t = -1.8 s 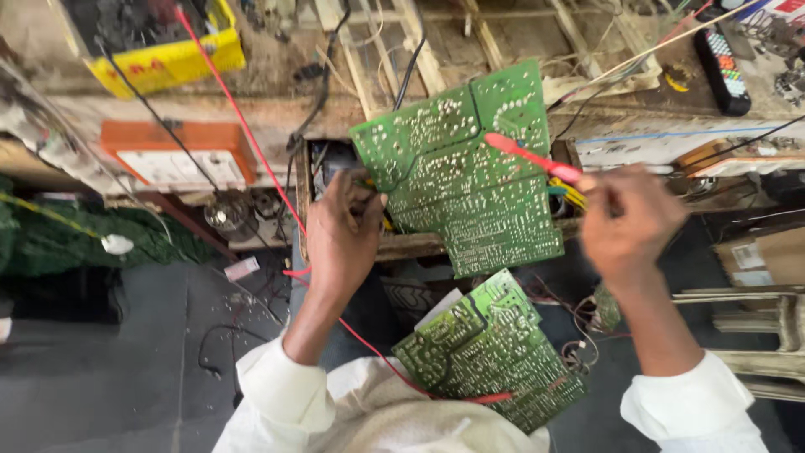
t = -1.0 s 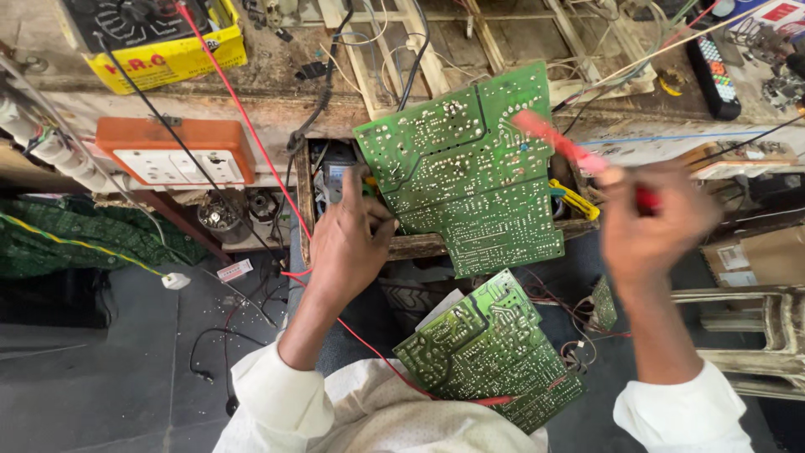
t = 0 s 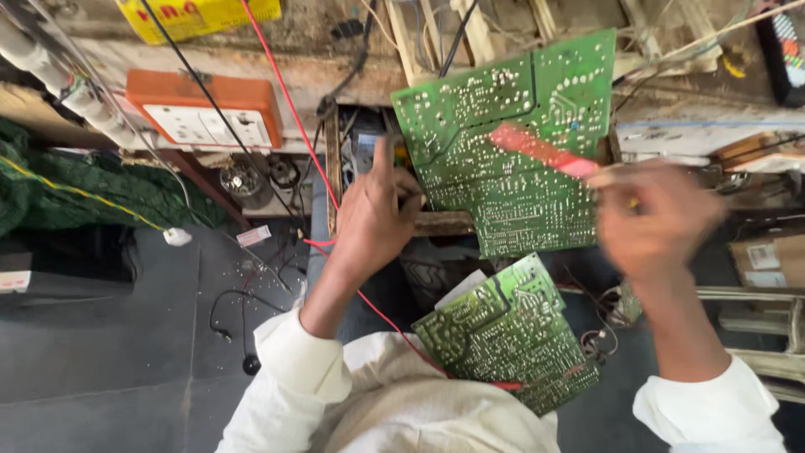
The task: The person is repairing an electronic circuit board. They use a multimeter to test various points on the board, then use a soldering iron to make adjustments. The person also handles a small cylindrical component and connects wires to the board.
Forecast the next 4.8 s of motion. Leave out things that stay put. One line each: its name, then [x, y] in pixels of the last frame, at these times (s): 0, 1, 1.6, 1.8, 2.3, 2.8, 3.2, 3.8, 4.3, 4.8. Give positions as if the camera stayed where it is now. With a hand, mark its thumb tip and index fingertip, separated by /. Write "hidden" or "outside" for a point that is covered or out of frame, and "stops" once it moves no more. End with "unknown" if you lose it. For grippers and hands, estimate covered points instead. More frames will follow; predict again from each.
large green and tan circuit board: [509, 145] [511, 136] [504, 157] [504, 165] [504, 150] [507, 149] [508, 155] [512, 150] [517, 162] [521, 166]
red toothbrush: [572, 164] [495, 168] [489, 144] [490, 145] [494, 170] [560, 190] [553, 236] [690, 172] [619, 172] [657, 136]
left hand: [417, 206]/[393, 148] [408, 207]/[376, 131] [407, 211]/[389, 141] [405, 212]/[396, 144] [379, 196]/[387, 136] [410, 190]/[406, 188] [414, 188]/[408, 184] [420, 191]/[415, 189] [426, 191]/[420, 186] [427, 195]/[420, 190]
right hand: [582, 187]/[585, 206] [523, 179]/[530, 187] [514, 152]/[528, 155] [507, 136]/[522, 135] [523, 182]/[536, 185] [577, 207]/[578, 209] [592, 219]/[593, 233] [679, 196]/[687, 210] [653, 168]/[655, 184] [655, 143]/[669, 153]

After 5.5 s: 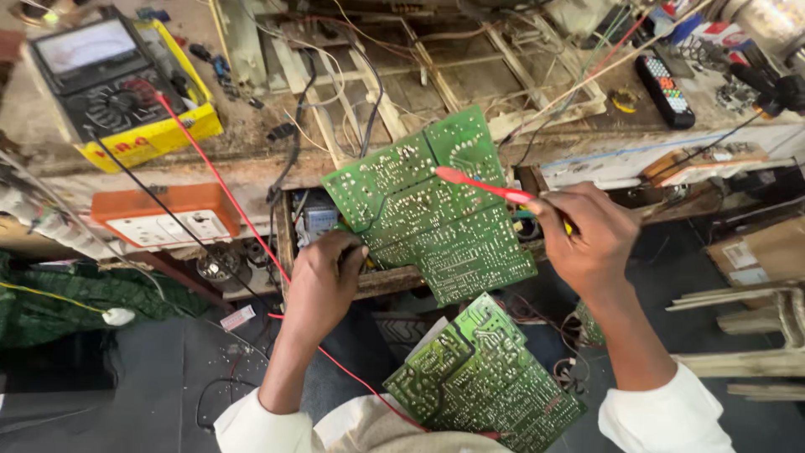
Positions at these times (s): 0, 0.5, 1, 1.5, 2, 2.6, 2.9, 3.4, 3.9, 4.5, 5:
smaller green circuit board: [484, 379] [484, 379] [484, 379] [484, 379] [496, 325] [501, 346] [655, 420] [681, 412] hidden hidden hidden
red toothbrush: [513, 195] [496, 162] [499, 181] [553, 197] [564, 223] [543, 257] stops
left hand: [362, 247]/[357, 244] [361, 249]/[357, 244] [360, 249]/[357, 245] [360, 247]/[355, 238] [467, 397]/[453, 333] [468, 411]/[476, 366] [573, 444]/[583, 418] [543, 417]/[548, 374] [304, 372]/[282, 376] [273, 339]/[266, 334] [272, 316]/[269, 304]
right hand: [547, 186]/[561, 197] [520, 176]/[531, 175] [525, 182]/[533, 185] [568, 214]/[576, 219] [580, 227]/[592, 228] [578, 333]/[559, 281] outside/[665, 388] [715, 352]/[709, 341] [553, 358]/[557, 361] [523, 359]/[526, 362] [557, 333]/[555, 333]

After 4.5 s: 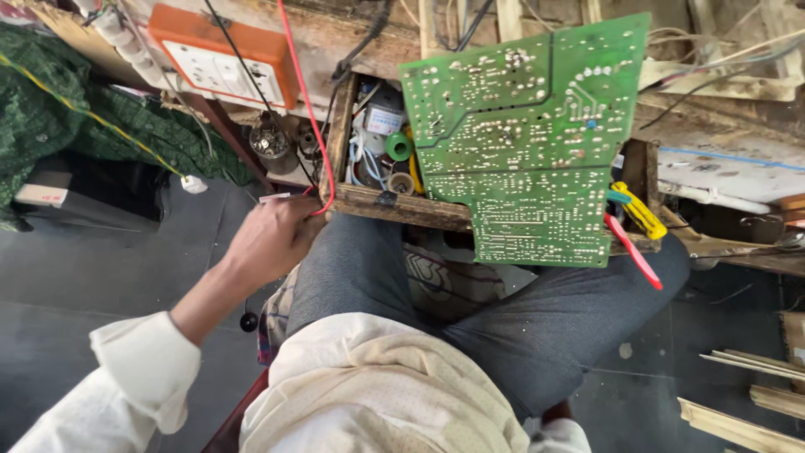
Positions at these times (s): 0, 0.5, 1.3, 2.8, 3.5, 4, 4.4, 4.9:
red multimeter probe: hidden hidden [414, 281] [693, 251] [675, 244] [666, 238] [665, 235] [678, 237]
grey multimeter probe with black lead: hidden hidden [318, 311] [375, 206] [435, 209] [452, 203] [479, 211] [481, 212]
left hand: [322, 219]/[318, 212] [328, 200]/[329, 188] [245, 278]/[260, 363] [433, 179]/[447, 119] [489, 178]/[497, 139] [505, 180]/[522, 149] [528, 193]/[560, 164] [527, 194]/[560, 164]
right hand: [553, 345]/[555, 349] [607, 337]/[603, 337] [404, 288]/[412, 296] [603, 193]/[623, 174] [599, 183]/[623, 164] [583, 185]/[610, 169] [579, 182]/[609, 166] [592, 180]/[619, 163]

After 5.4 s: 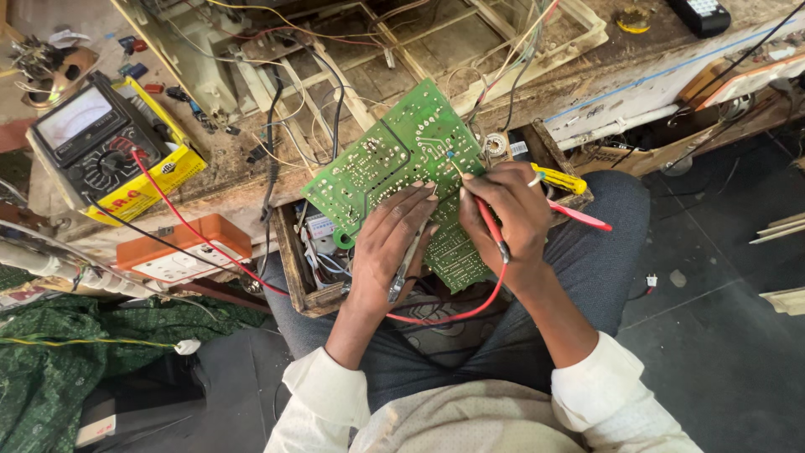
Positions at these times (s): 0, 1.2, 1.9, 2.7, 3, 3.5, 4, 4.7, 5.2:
right hand: [467, 190]/[471, 178] [467, 186]/[473, 173] [468, 188]/[470, 173] [468, 193]/[472, 179] [466, 183]/[475, 171] [478, 199]/[480, 182] [469, 198]/[473, 185] [473, 202]/[476, 189] [472, 204]/[475, 195]

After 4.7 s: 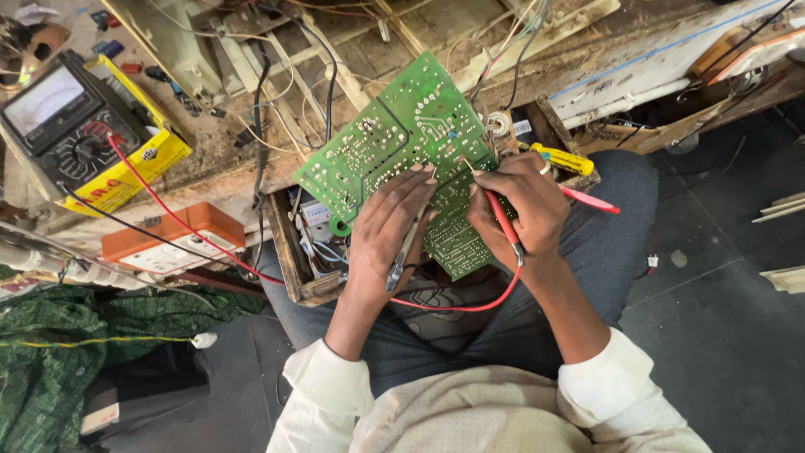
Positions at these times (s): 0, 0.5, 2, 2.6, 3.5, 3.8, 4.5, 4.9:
large green and tan circuit board: [402, 159] [402, 159] [467, 175] [437, 144] [438, 146] [443, 145] [453, 146] [447, 128]
red toothbrush: [586, 199] [586, 199] [586, 199] [586, 199] [586, 199] [586, 199] [587, 203] [560, 190]
grey multimeter probe with black lead: [404, 248] [404, 248] [355, 324] [378, 330] [376, 292] [368, 281] [237, 207] [253, 226]
left hand: [430, 213]/[431, 182] [430, 214]/[431, 183] [377, 225]/[323, 150] [378, 308]/[365, 262] [401, 255]/[368, 233] [409, 248]/[363, 223] [301, 158]/[318, 157] [307, 175]/[329, 164]
right hand: [479, 190]/[482, 177] [477, 192]/[482, 182] [585, 223]/[531, 224] [590, 155]/[599, 120] [567, 161]/[558, 131] [605, 173]/[593, 156] [564, 227]/[553, 197] [543, 210]/[520, 185]

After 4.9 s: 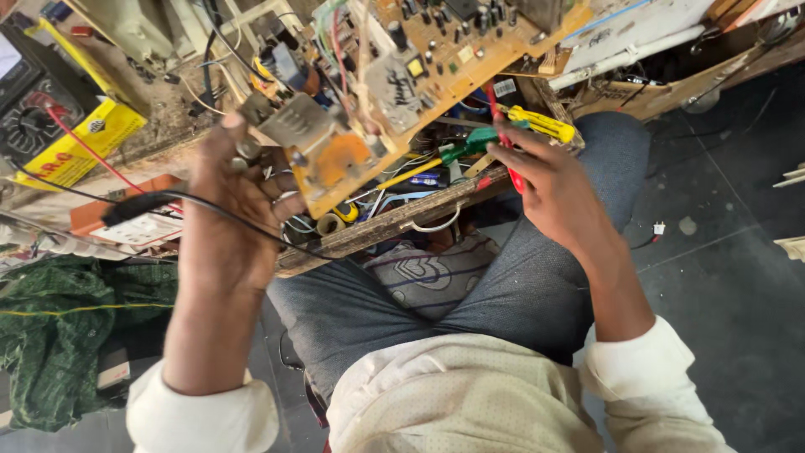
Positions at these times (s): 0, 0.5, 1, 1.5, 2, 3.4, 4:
large green and tan circuit board: [396, 76] [378, 73] [370, 88] [370, 86] [390, 98] [392, 96] [398, 93]
grey multimeter probe with black lead: [170, 186] [218, 220] [237, 217] [286, 226] [313, 232] stops
red-handled paintbrush: hidden hidden hidden [473, 247] [493, 268] [423, 201] [442, 188]
left hand: [227, 129]/[262, 117] [261, 143]/[270, 140] [276, 148]/[280, 154] [326, 168]/[306, 174] [353, 186]/[326, 189] stops
right hand: [516, 172]/[489, 144] [405, 148]/[377, 105] [420, 148]/[382, 113] [541, 276]/[505, 264] [494, 305]/[479, 259] [402, 189]/[420, 195] [394, 191]/[406, 194]

